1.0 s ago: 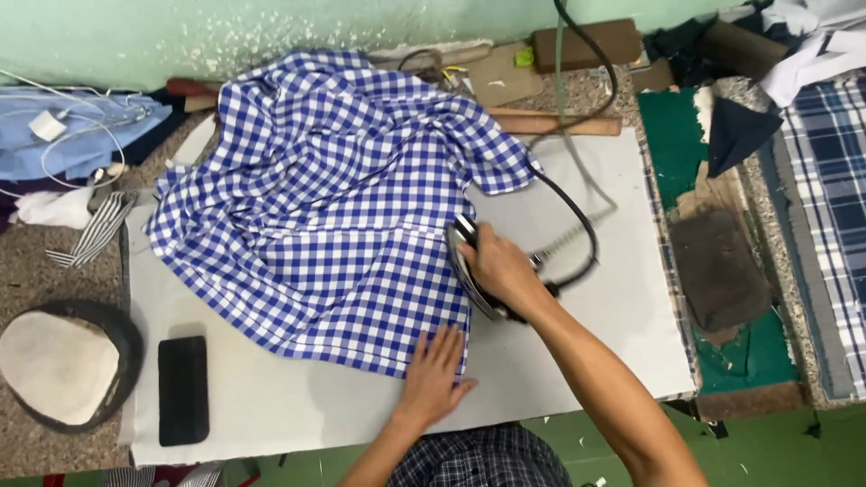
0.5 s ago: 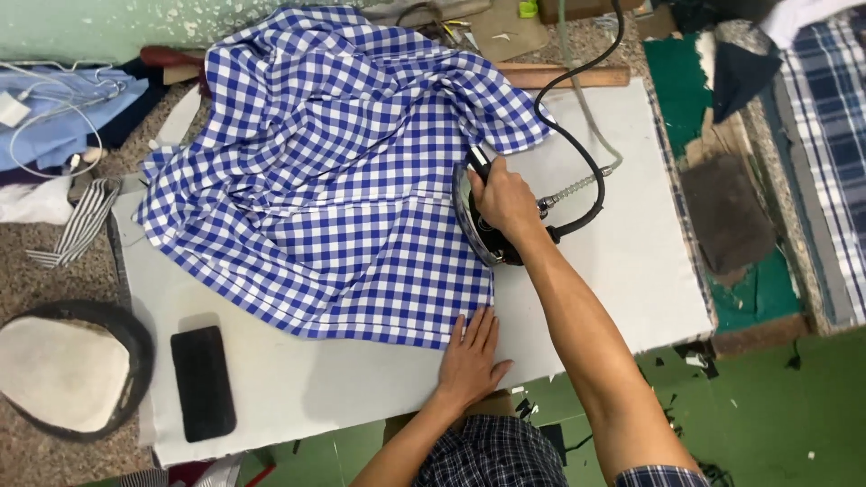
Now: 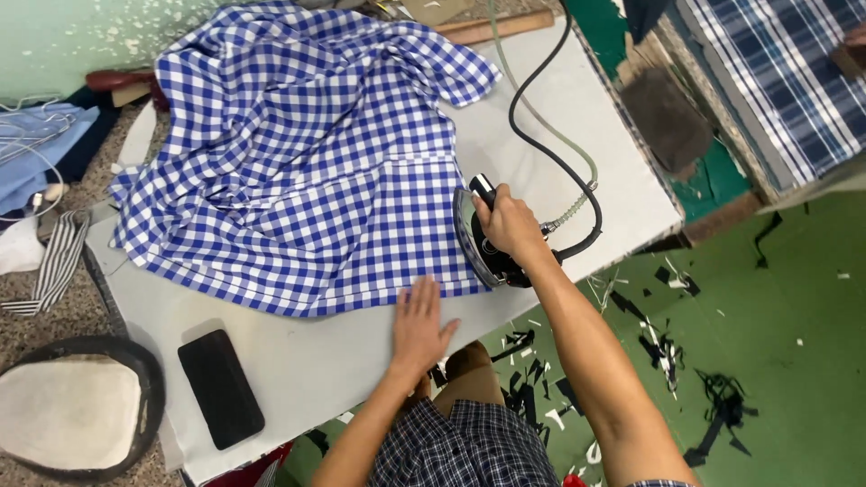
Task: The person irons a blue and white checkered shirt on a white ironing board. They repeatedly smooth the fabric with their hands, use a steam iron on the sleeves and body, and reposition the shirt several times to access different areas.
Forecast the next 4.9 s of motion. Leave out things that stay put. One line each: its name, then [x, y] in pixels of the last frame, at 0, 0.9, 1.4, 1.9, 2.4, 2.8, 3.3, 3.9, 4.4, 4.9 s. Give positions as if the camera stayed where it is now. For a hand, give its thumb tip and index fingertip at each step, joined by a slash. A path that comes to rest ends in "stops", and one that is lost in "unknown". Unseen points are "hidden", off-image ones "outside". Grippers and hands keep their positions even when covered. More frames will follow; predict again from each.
steam iron: [490, 238] [499, 274] [501, 278] [502, 277] [501, 275] [500, 273] [500, 272] [502, 258] [491, 208] [529, 169]
dark rectangular pressing block: [221, 388] [221, 388] [221, 388] [301, 359] [363, 334] [361, 337] [359, 339] [359, 334] [362, 321] [388, 311]
left hand: [461, 318]/[439, 283] [424, 324]/[404, 292] [285, 376]/[224, 373] [325, 378]/[286, 362] [382, 353]/[360, 327] [391, 337]/[358, 320] [389, 338]/[358, 317] [392, 336]/[359, 315] [391, 330]/[359, 310] [395, 328]/[366, 308]
right hand: [476, 199]/[496, 208] [480, 240]/[507, 239] [483, 237]/[509, 244] [485, 242]/[505, 231] [484, 240]/[506, 235] [482, 244]/[504, 233] [485, 244]/[505, 232] [485, 225]/[510, 219] [479, 168]/[500, 181] [502, 141]/[519, 146]

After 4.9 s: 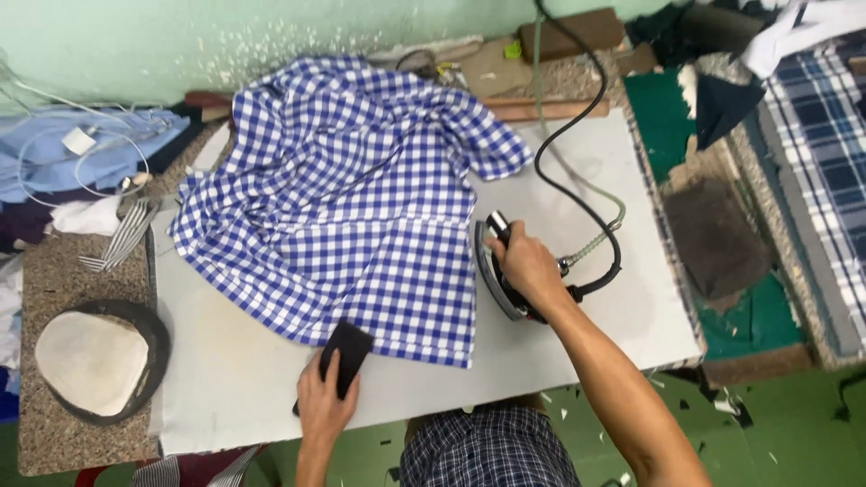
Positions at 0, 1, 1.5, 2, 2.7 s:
steam iron: [509, 269] [739, 247] [732, 257] stops
dark rectangular pressing block: [337, 367] [539, 265] [514, 284] [505, 263] [505, 263]
blue and white checkered shirt: [349, 206] [349, 206] [349, 206] [349, 206] [313, 222]
left hand: [356, 376]/[334, 351] [546, 274]/[522, 252] [479, 343]/[473, 332] [382, 413]/[372, 400] [314, 385]/[316, 349]
right hand: [488, 237]/[510, 243] [757, 219]/[783, 216] [513, 328]/[517, 291] [435, 356]/[415, 341] [228, 150]/[219, 144]

